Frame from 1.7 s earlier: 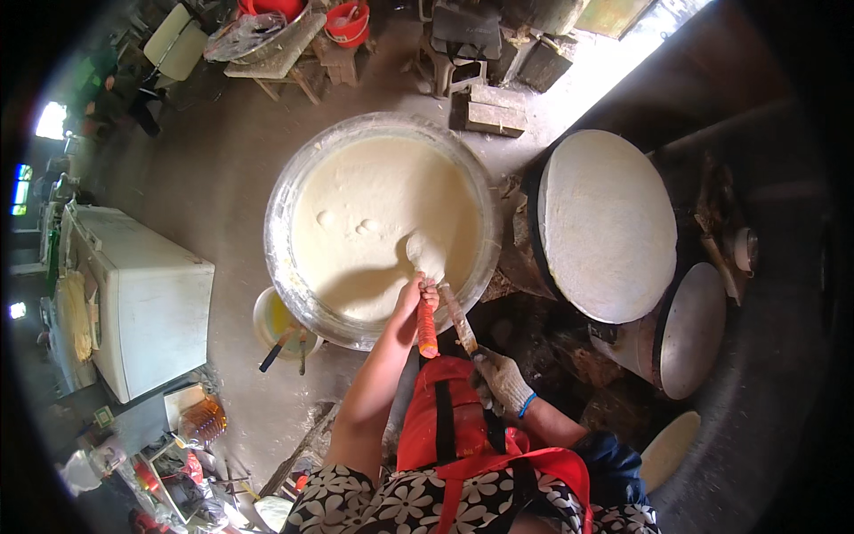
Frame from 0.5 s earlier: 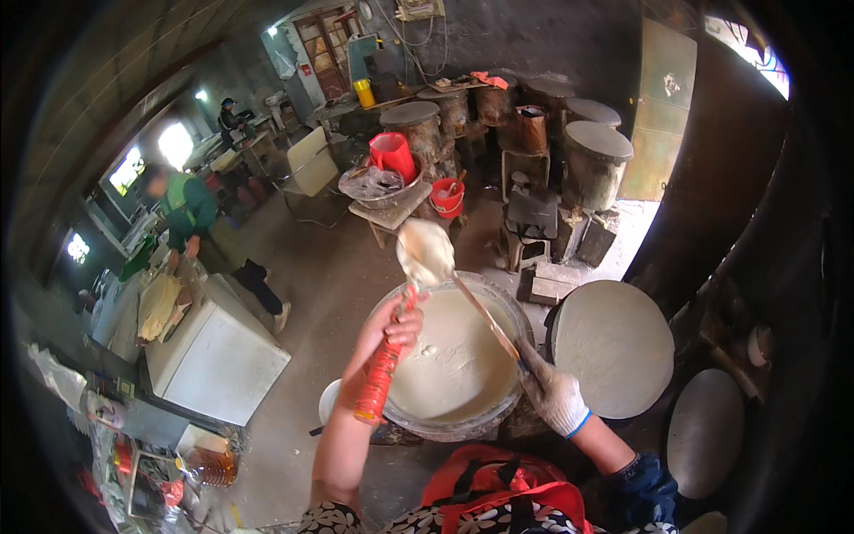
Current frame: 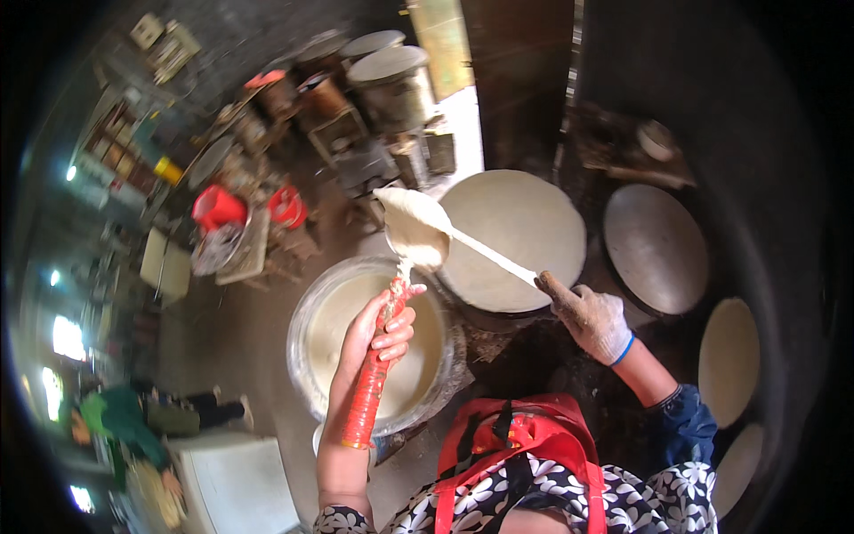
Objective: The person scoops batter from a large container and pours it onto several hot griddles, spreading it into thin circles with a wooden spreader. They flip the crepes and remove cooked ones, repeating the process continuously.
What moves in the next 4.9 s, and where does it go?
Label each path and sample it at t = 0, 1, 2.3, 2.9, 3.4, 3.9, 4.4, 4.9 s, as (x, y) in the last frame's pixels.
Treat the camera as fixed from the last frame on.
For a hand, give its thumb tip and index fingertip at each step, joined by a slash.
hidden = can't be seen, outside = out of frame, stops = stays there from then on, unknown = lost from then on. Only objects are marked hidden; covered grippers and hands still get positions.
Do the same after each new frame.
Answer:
metal ladle with red handle: (398, 291) (649, 230) (623, 236) (581, 244) (578, 230) (552, 254) (525, 303) (545, 321)
long wooden spreader: (504, 263) (666, 347) (654, 278) (636, 265) (634, 275) (620, 275) (609, 288) (612, 285)
left hand: (387, 290)/(421, 288) (651, 220)/(667, 235) (622, 245)/(622, 231) (583, 253)/(586, 237) (583, 240)/(583, 219) (555, 260)/(560, 241) (531, 313)/(531, 292) (553, 334)/(552, 322)
right hand: (560, 311)/(546, 275) (675, 412)/(685, 386) (628, 326)/(647, 314) (629, 319)/(643, 300) (643, 331)/(653, 307) (634, 332)/(642, 305) (646, 327)/(639, 301) (658, 330)/(650, 306)

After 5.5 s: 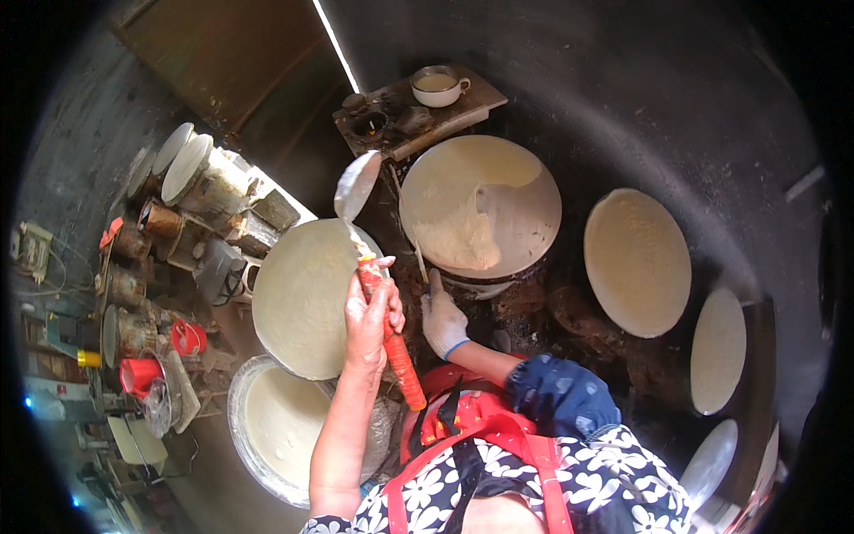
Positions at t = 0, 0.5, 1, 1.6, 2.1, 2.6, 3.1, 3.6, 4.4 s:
metal ladle with red handle: (372, 278) (396, 307) (426, 330) (419, 326) (440, 317) (437, 322) (445, 315) (434, 249) (417, 287)
long wooden spreader: (418, 254) (510, 251) (530, 272) (531, 265) (525, 204) (538, 215) (538, 257) (499, 255) (469, 211)
left hand: (392, 277)/(389, 259) (412, 309)/(413, 302) (440, 328)/(441, 321) (432, 320)/(436, 318) (452, 311)/(454, 309) (448, 323)/(452, 315) (455, 311)/(459, 312) (440, 234)/(441, 243) (420, 273)/(434, 275)
right hand: (433, 299)/(446, 269) (508, 310)/(526, 284) (547, 334)/(558, 303) (548, 325)/(560, 296) (532, 271)/(541, 239) (539, 281)/(555, 255) (522, 327)/(544, 303) (518, 301)/(523, 269) (520, 300)/(523, 262)

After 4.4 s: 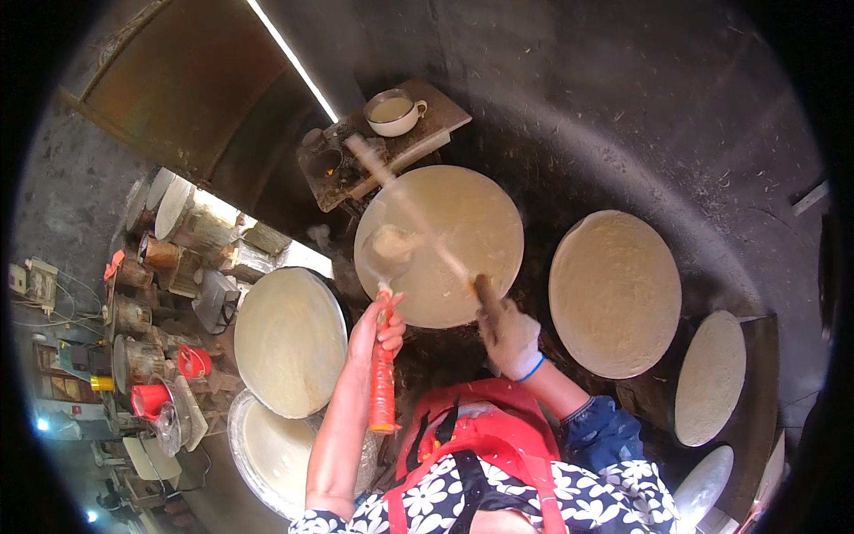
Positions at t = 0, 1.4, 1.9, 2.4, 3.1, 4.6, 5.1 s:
metal ladle with red handle: (384, 307) (412, 285) (460, 285) (448, 301) (396, 289) (710, 451) (689, 475)
long wooden spreader: (430, 230) (522, 236) (502, 284) (508, 279) (491, 277) (679, 499) (672, 497)
left hand: (385, 294)/(402, 294) (418, 265)/(443, 274) (467, 270)/(472, 274) (455, 288)/(459, 293) (395, 273)/(425, 280) (715, 450)/(710, 467) (693, 482)/(691, 480)
right hand: (487, 315)/(488, 276) (514, 316)/(534, 291) (495, 360)/(515, 335) (497, 363)/(518, 336) (494, 344)/(509, 314) (635, 505)/(645, 511) (636, 497)/(643, 508)

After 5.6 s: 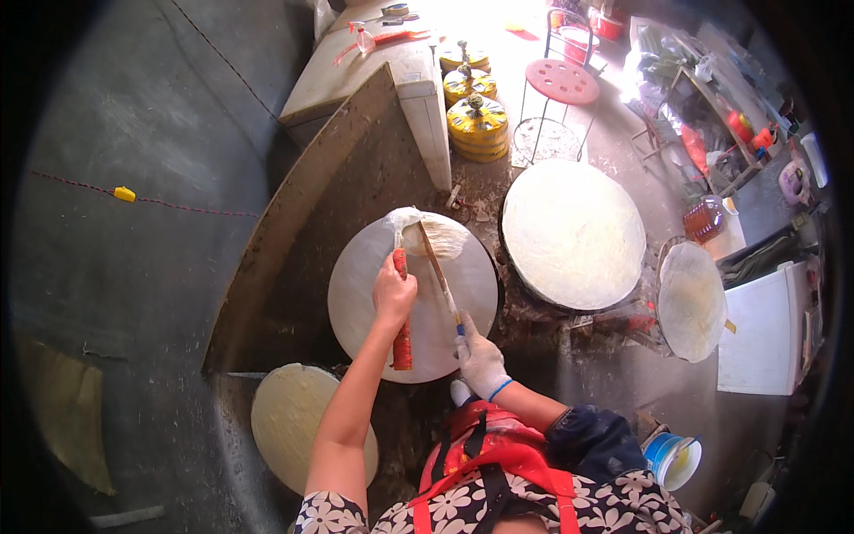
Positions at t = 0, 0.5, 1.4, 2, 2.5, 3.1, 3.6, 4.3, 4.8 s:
metal ladle with red handle: (400, 274) (391, 278) (352, 340) (366, 359) (389, 408) (413, 414) (398, 403) (367, 462) (382, 458)
long wooden spreader: (439, 276) (439, 272) (416, 272) (420, 300) (393, 318) (402, 321) (397, 300) (445, 319) (452, 331)
left hand: (408, 274)/(394, 252) (397, 281)/(385, 263) (362, 342)/(347, 328) (372, 362)/(352, 347) (397, 410)/(378, 398) (425, 420)/(409, 408) (414, 409)/(395, 395) (384, 462)/(376, 450) (397, 458)/(394, 443)
right hand: (464, 344)/(471, 312) (471, 343)/(474, 310) (469, 314)/(458, 287) (488, 314)/(470, 293) (461, 285)/(432, 284) (472, 284)/(449, 285) (460, 349)/(448, 322) (471, 379)/(474, 352) (489, 391)/(488, 359)

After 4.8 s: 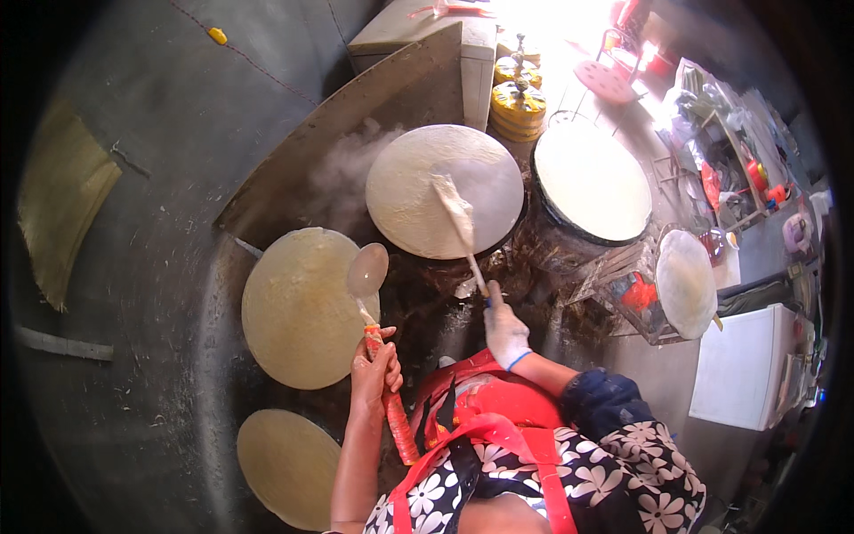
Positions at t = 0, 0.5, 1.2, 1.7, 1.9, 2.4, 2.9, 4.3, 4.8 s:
metal ladle with red handle: (375, 343) (382, 331) (391, 309) (418, 292) (417, 290) (420, 306) (435, 284) (429, 241) (433, 237)
long wooden spreader: (467, 247) (464, 275) (496, 236) (496, 189) (478, 223) (482, 199) (489, 240) (447, 194) (474, 207)
left hand: (392, 344)/(391, 330) (398, 328)/(399, 318) (403, 300)/(405, 297) (428, 287)/(432, 283) (428, 286)/(433, 283) (426, 300)/(435, 301) (445, 273)/(448, 273) (436, 228)/(443, 230) (432, 216)/(436, 225)
right hand: (488, 316)/(494, 283) (506, 329)/(507, 297) (540, 288)/(538, 256) (516, 250)/(525, 223) (485, 276)/(492, 248) (493, 265)/(498, 239) (492, 288)/(502, 258) (502, 262)/(495, 230) (516, 270)/(512, 239)

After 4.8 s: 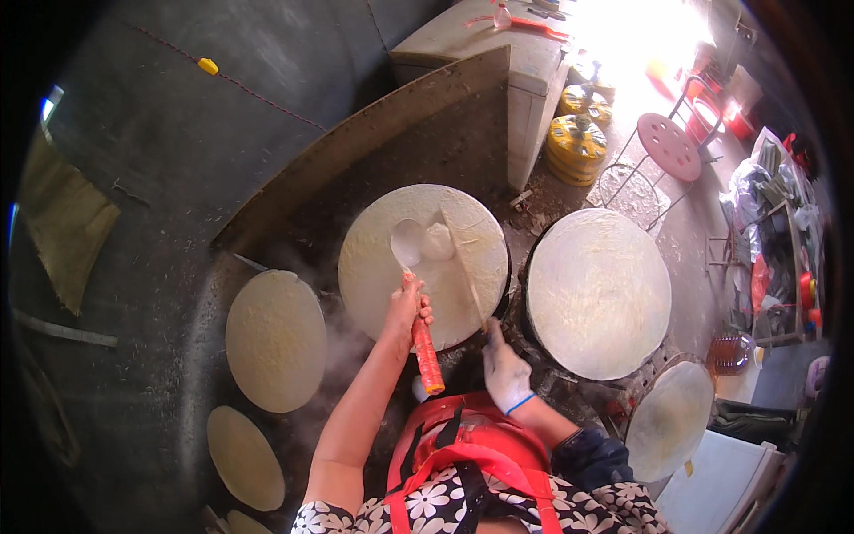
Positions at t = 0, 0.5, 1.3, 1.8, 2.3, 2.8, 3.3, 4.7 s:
metal ladle with red handle: (414, 296) (380, 314) (338, 522) outside outside outside outside outside
long wooden spreader: (467, 274) (460, 251) (518, 289) (323, 382) (253, 500) (246, 505) (159, 479) outside
large thin round crepe: (246, 458) (246, 458) (246, 458) (246, 458) (246, 458) (257, 459) hidden outside
left hand: (417, 275)/(422, 282) (371, 295)/(401, 293) (326, 516)/(347, 506) outside outside outside outside outside
right hand: (490, 352)/(498, 319) (505, 345)/(510, 308) (526, 327)/(524, 300) (377, 408)/(362, 386) (295, 499)/(269, 476) (268, 488)/(254, 475) (188, 453)/(164, 449) outside

